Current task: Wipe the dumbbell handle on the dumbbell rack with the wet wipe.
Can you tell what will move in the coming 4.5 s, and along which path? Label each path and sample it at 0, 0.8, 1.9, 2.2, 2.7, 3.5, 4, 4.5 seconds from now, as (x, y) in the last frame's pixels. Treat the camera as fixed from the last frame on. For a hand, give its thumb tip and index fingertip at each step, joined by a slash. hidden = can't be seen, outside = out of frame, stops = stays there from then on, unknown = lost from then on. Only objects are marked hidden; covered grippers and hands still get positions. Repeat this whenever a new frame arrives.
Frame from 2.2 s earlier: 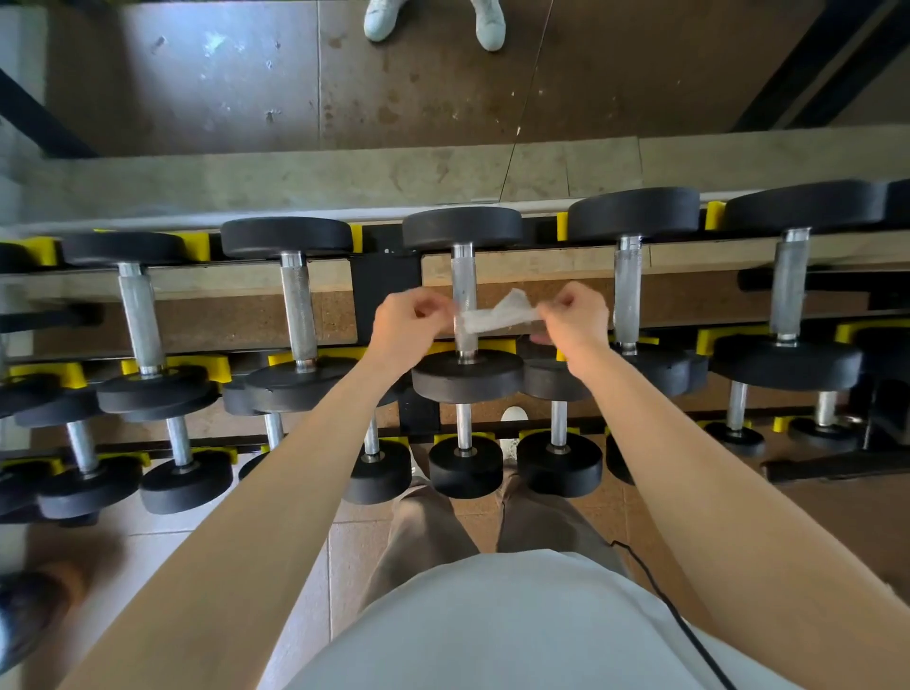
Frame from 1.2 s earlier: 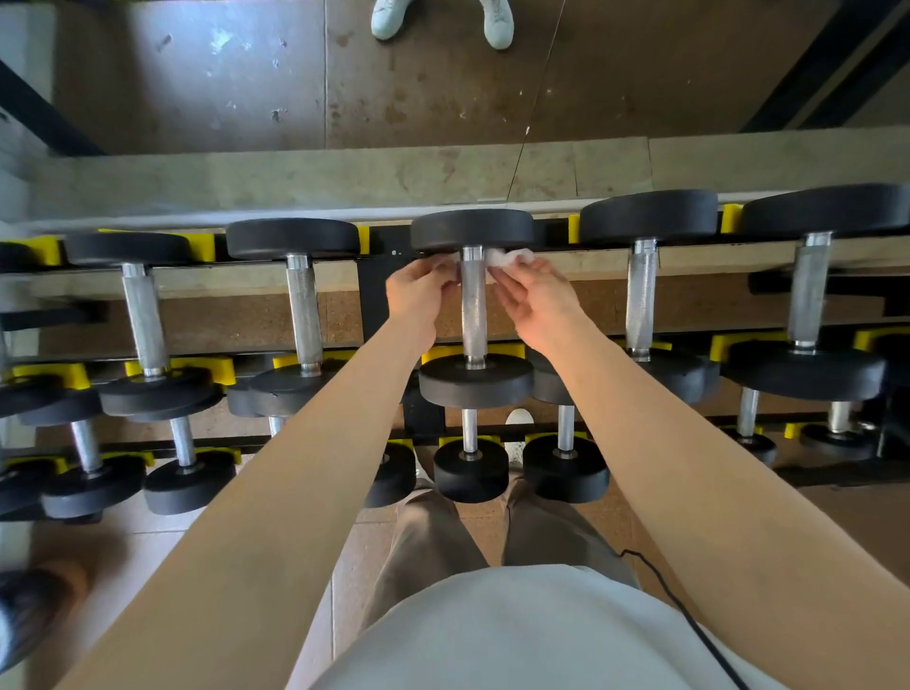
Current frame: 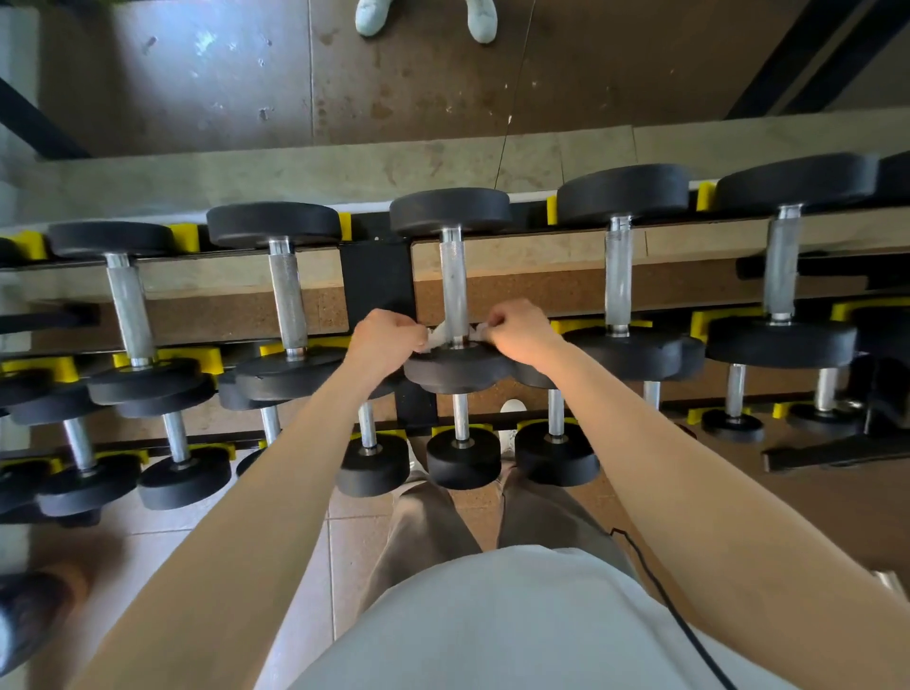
white wet wipe: (446, 336) (515, 314) (646, 231) (633, 242) (623, 309) (615, 263) (617, 229) (612, 254)
left hand: (417, 331)/(424, 332) (498, 300)/(511, 303) (624, 264)/(616, 252) (618, 272)/(607, 255) (610, 292)/(602, 272) (619, 264)/(613, 261) (623, 228)/(616, 225) (612, 239)/(610, 251)
right hand: (484, 328)/(484, 330) (514, 335)/(520, 304) (658, 229)/(663, 217) (634, 224)/(633, 224) (636, 313)/(633, 305) (616, 260)/(619, 249) (616, 274)/(625, 259) (624, 258)/(633, 233)

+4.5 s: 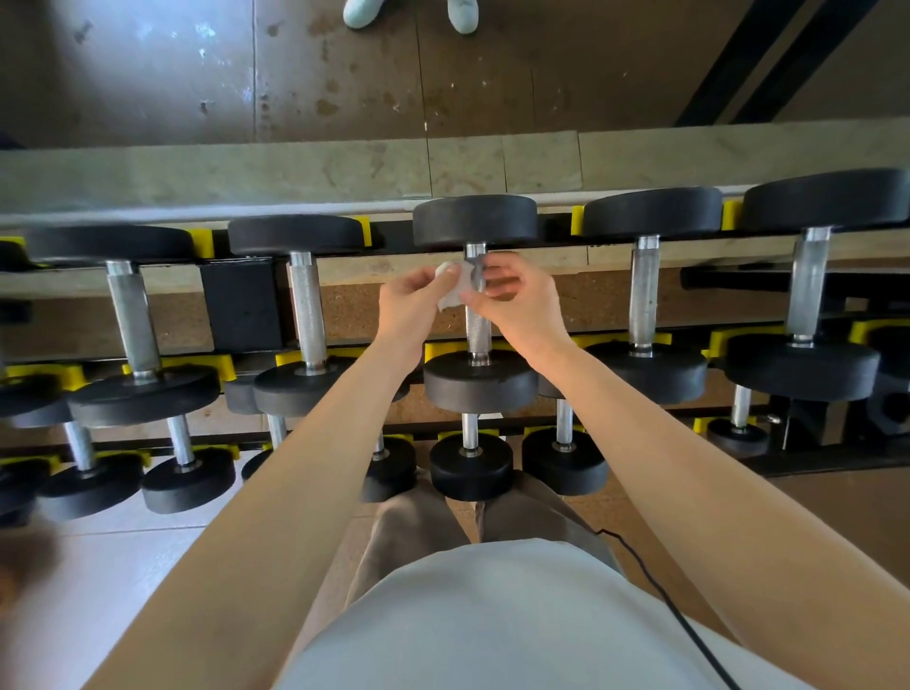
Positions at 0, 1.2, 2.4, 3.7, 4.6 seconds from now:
white wet wipe: (456, 283) (462, 266) (472, 264) (497, 351) (463, 268)
left hand: (456, 268)/(457, 279) (419, 264)/(421, 258) (447, 257)/(445, 270) (470, 354)/(463, 341) (457, 290)/(452, 274)
right hand: (463, 289)/(481, 261) (488, 249)/(491, 260) (499, 255)/(503, 257) (525, 345)/(535, 351) (494, 263)/(495, 259)

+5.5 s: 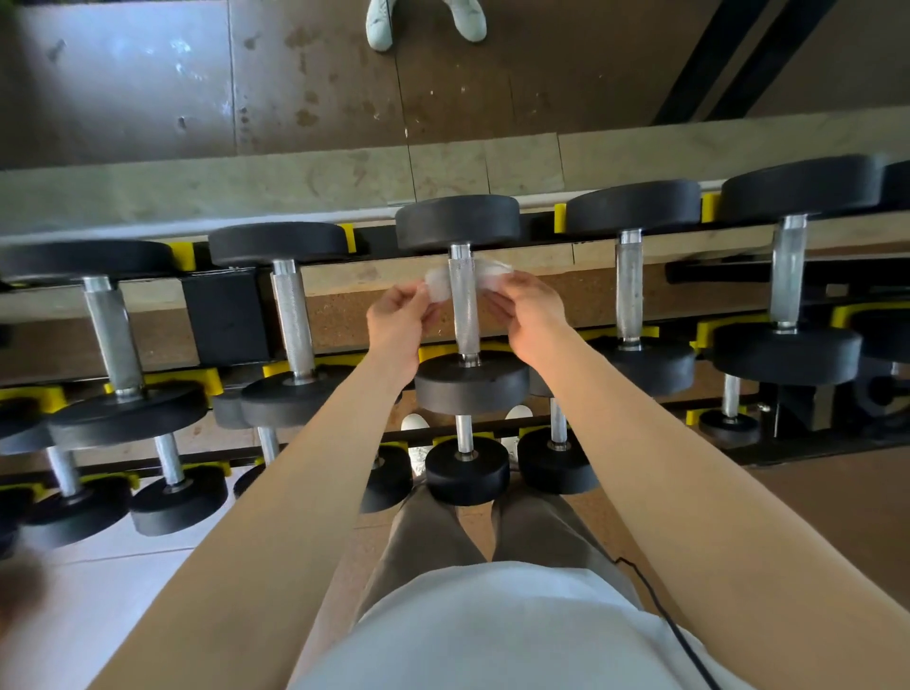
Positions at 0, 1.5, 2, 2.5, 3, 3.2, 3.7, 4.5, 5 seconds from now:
white wet wipe: (473, 277) (530, 333) (632, 313) (639, 270) (637, 242) (618, 245) (623, 256) (623, 304) (642, 320)
left hand: (430, 294)/(429, 291) (441, 341)/(457, 339) (614, 320)/(600, 316) (613, 270)/(608, 254) (625, 235)/(613, 240) (595, 238)/(584, 247) (595, 261)/(586, 270) (593, 307)/(575, 303) (621, 342)/(610, 332)
right hand: (502, 282)/(501, 272) (544, 335)/(533, 331) (678, 306)/(669, 289) (668, 267)/(662, 255) (667, 231)/(658, 249) (647, 235)/(643, 250) (650, 242)/(648, 254) (653, 299)/(655, 314) (663, 330)/(674, 328)

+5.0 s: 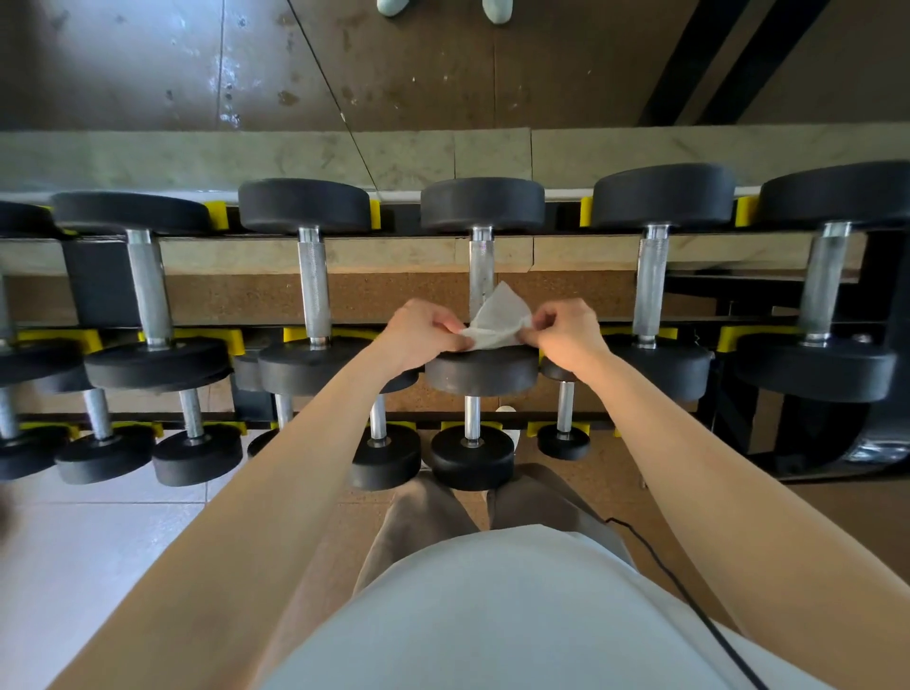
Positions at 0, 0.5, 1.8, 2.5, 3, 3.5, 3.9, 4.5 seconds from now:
white wet wipe: (496, 320) (491, 321) (499, 243) (494, 285) (470, 329) (463, 333) (509, 324) (675, 294)
left hand: (468, 341)/(465, 330) (460, 337)/(454, 336) (461, 248)/(464, 243) (452, 284)/(457, 274) (445, 331)/(444, 331) (450, 333)/(457, 332) (483, 311)/(501, 310) (645, 321)/(653, 285)
right hand: (519, 333)/(529, 331) (519, 327)/(525, 328) (513, 247)/(516, 232) (517, 297)/(524, 272) (509, 331)/(500, 329) (508, 336)/(500, 334) (505, 346)/(515, 314) (713, 277)/(694, 284)

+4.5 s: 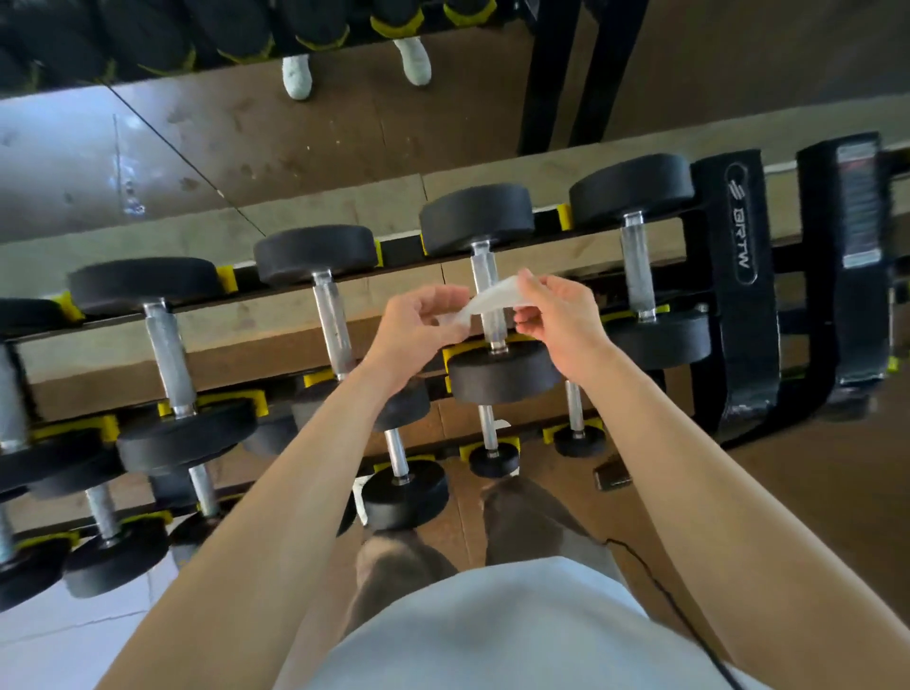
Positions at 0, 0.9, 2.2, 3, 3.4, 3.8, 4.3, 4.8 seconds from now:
white wet wipe: (492, 299) (495, 251) (500, 325) (529, 318) (499, 252) (505, 244) (505, 252) (507, 262)
left hand: (468, 328)/(469, 295) (476, 252)/(466, 253) (477, 327)/(472, 323) (472, 337)/(477, 330) (460, 274)/(466, 269) (472, 258)/(479, 262) (473, 259)/(471, 258) (471, 273)/(472, 270)
right hand: (520, 277)/(512, 287) (512, 245)/(514, 252) (530, 317)/(532, 321) (566, 296)/(568, 304) (507, 255)/(516, 251) (498, 254)/(494, 247) (530, 246)/(527, 240) (543, 255)/(539, 248)

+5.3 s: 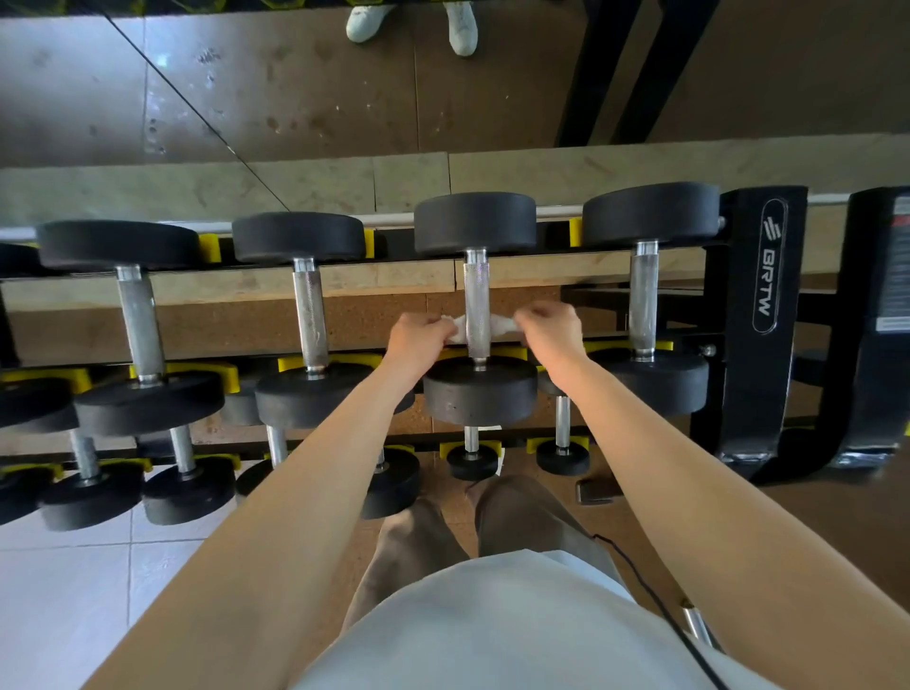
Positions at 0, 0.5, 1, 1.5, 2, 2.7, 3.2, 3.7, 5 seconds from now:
white wet wipe: (492, 329) (482, 354) (531, 316) (650, 273) (641, 258) (657, 292) (650, 344) (646, 342) (680, 261)
left hand: (453, 326)/(456, 329) (450, 352)/(444, 369) (513, 295)/(526, 306) (622, 275)/(610, 268) (620, 257)/(610, 257) (627, 295)/(619, 293) (627, 347)/(618, 344) (613, 350)/(605, 347) (631, 263)/(628, 258)
right hand: (521, 313)/(514, 319) (501, 349)/(497, 354) (545, 338)/(531, 312) (669, 271)/(673, 272) (665, 249)/(666, 261) (683, 288)/(686, 285) (681, 347)/(682, 347) (676, 347)/(681, 345) (691, 262)/(692, 259)

